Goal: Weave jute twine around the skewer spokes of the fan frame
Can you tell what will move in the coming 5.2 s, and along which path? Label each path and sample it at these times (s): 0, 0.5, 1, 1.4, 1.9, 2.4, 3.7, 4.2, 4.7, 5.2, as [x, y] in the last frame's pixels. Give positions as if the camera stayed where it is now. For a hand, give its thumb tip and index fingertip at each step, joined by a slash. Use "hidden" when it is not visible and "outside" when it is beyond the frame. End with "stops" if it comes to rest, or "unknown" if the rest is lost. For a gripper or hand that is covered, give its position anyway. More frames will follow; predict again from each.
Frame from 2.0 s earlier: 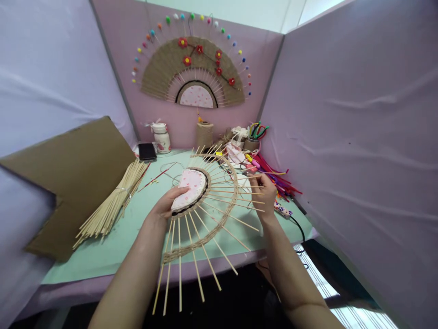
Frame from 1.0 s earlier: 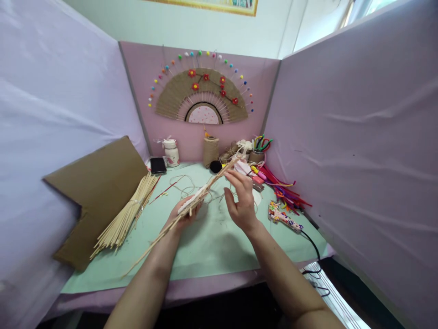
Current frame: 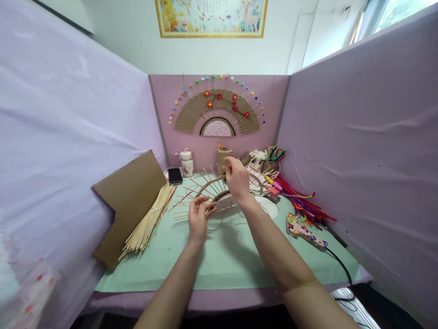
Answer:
jute twine strand: [236, 214] [260, 217] [264, 217] [265, 216] [265, 216] [266, 215] [253, 206] [250, 215] [252, 214] [266, 205]
left hand: [208, 203]/[204, 197] [212, 196]/[204, 179] [216, 192]/[212, 173] [216, 186]/[213, 169] [216, 187]/[217, 172] [224, 185]/[220, 168] [225, 181]/[226, 172] [228, 184]/[228, 175] [232, 180]/[234, 179] [233, 179]/[234, 179]
right hand: [228, 166]/[224, 159] [224, 175]/[220, 165] [228, 182]/[226, 170] [227, 183]/[229, 178] [233, 181]/[232, 185] [232, 184]/[232, 187] [244, 171]/[244, 174] [244, 185]/[243, 189] [248, 185]/[247, 189] [259, 172]/[257, 175]

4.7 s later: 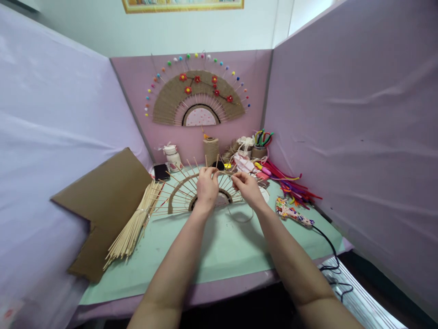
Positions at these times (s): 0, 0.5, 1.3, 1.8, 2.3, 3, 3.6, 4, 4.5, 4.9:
skewer fan frame with pink half-round base: [209, 189] [210, 189] [209, 189] [209, 189] [210, 188] [213, 189] [217, 183] [213, 183] [204, 184] [205, 185]
jute twine strand: [239, 205] [252, 194] [251, 194] [248, 189] [243, 205] stops
left hand: [217, 171]/[219, 171] [217, 171]/[219, 171] [217, 170]/[219, 171] [217, 170]/[218, 171] [216, 169]/[217, 167] [227, 174]/[224, 162] [224, 162]/[228, 154] [227, 164]/[227, 169] [219, 169]/[222, 169] [226, 172]/[226, 168]
right hand: [232, 175]/[232, 179] [243, 161]/[240, 164] [244, 166]/[243, 169] [243, 155]/[240, 158] [241, 178]/[239, 181] [238, 180]/[236, 181] [239, 178]/[236, 180] [238, 179]/[235, 181] [232, 183]/[230, 185] [235, 183]/[232, 186]

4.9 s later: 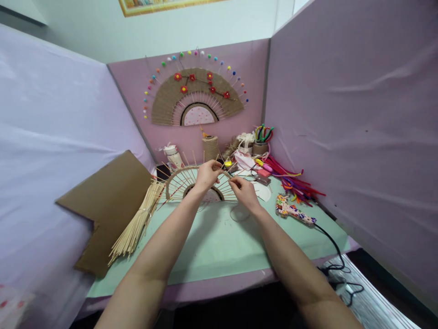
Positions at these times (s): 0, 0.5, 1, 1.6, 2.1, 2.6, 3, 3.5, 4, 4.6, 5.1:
jute twine strand: [237, 205] [244, 199] [242, 202] [240, 204] [240, 204] [243, 203] [244, 203] [247, 200] [246, 200] [240, 205] [241, 204]
left hand: [222, 171]/[222, 167] [221, 171]/[221, 169] [221, 170]/[221, 168] [222, 180]/[225, 173] [231, 179]/[233, 159] [231, 178]/[235, 167] [236, 176]/[234, 167] [234, 176]/[233, 168] [234, 175]/[232, 167] [231, 179]/[235, 165] [231, 173]/[230, 174]
right hand: [231, 182]/[229, 184] [248, 164]/[245, 166] [244, 182]/[240, 183] [238, 186]/[236, 187] [238, 187]/[236, 188] [249, 186]/[246, 187] [247, 189]/[243, 190] [260, 178]/[257, 179] [260, 183]/[257, 180] [244, 196]/[240, 196] [244, 193]/[240, 193]

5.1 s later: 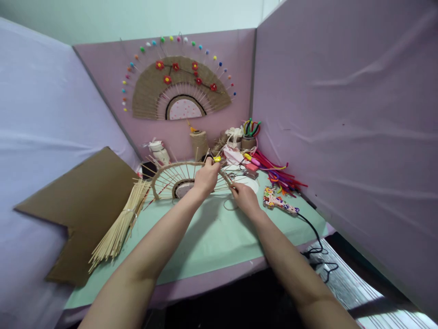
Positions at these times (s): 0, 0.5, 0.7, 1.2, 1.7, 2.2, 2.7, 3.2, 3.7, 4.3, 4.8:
skewer fan frame with pink half-round base: [191, 179] [178, 154] [168, 152] [167, 154] [167, 156] [168, 156] [168, 158] [169, 158] [168, 154] [183, 155] [191, 156]
jute twine strand: [230, 199] [230, 182] [224, 181] [228, 179] [224, 173] [225, 173] [223, 165] [228, 174] [232, 185] [224, 190] [225, 193]
left hand: [219, 168]/[219, 170] [179, 119]/[183, 126] [166, 120]/[171, 127] [170, 124]/[174, 130] [185, 132]/[172, 137] [189, 135]/[172, 135] [194, 141]/[176, 139] [193, 141]/[175, 140] [192, 137]/[173, 135] [201, 122]/[190, 126] [212, 129]/[205, 133]
right hand: [232, 188]/[229, 188] [223, 139]/[218, 138] [215, 139]/[212, 140] [224, 136]/[225, 139] [231, 132]/[231, 135] [234, 133]/[233, 136] [230, 119]/[227, 123] [233, 140]/[231, 144] [223, 159]/[223, 162] [228, 153]/[234, 154] [232, 169]/[237, 165]

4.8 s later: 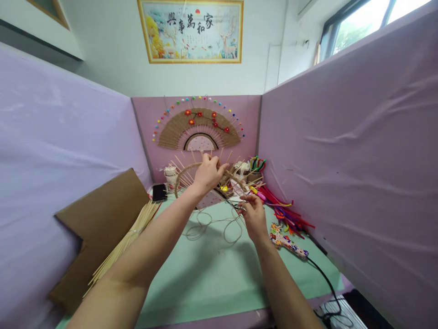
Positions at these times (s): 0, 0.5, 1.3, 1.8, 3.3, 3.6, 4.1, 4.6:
skewer fan frame with pink half-round base: [207, 185] [208, 185] [211, 193] [186, 191] [179, 193] [179, 194] [179, 193] [182, 190]
jute twine strand: [234, 223] [235, 221] [238, 219] [229, 226] [237, 224] [226, 231] [225, 231] [233, 227]
left hand: [227, 164]/[220, 167] [226, 165]/[220, 167] [217, 199]/[230, 202] [207, 203]/[215, 199] [195, 205]/[202, 198] [195, 204]/[202, 198] [196, 204]/[200, 197] [203, 207]/[208, 202]
right hand: [242, 200]/[246, 197] [243, 189]/[240, 193] [243, 202]/[242, 208] [235, 213]/[236, 215] [246, 212]/[246, 213] [225, 223]/[225, 226] [227, 224]/[228, 227] [237, 217]/[236, 219]

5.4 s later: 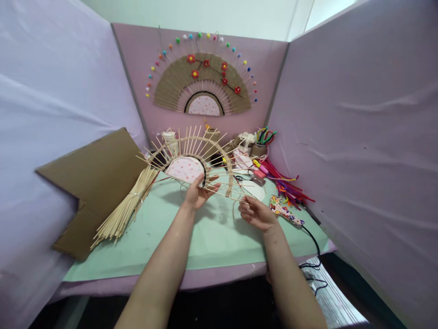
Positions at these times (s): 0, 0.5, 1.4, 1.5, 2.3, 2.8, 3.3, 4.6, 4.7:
skewer fan frame with pink half-round base: [188, 156] [193, 168] [195, 179] stops
jute twine strand: [236, 206] [233, 209] [234, 213] [235, 213] [247, 199] [250, 199] [242, 224] stops
colorful patterned glue gun: [285, 212] [285, 212] [285, 212] [285, 212] [285, 212] [285, 212] hidden [262, 217] [258, 216]
left hand: [203, 174]/[211, 170] [208, 181]/[215, 177] [225, 196]/[230, 191] [224, 196]/[229, 190] [224, 196]/[229, 190] [224, 195]/[228, 191] [225, 195]/[229, 190] [228, 198]/[232, 193] [229, 198]/[232, 194]
right hand: [245, 198]/[242, 202] [232, 191]/[234, 192] [236, 194]/[236, 197] [238, 194]/[240, 197] [255, 194]/[260, 193] [258, 193]/[260, 193] [274, 194]/[273, 191] [266, 227]/[268, 240] [260, 225]/[263, 240]

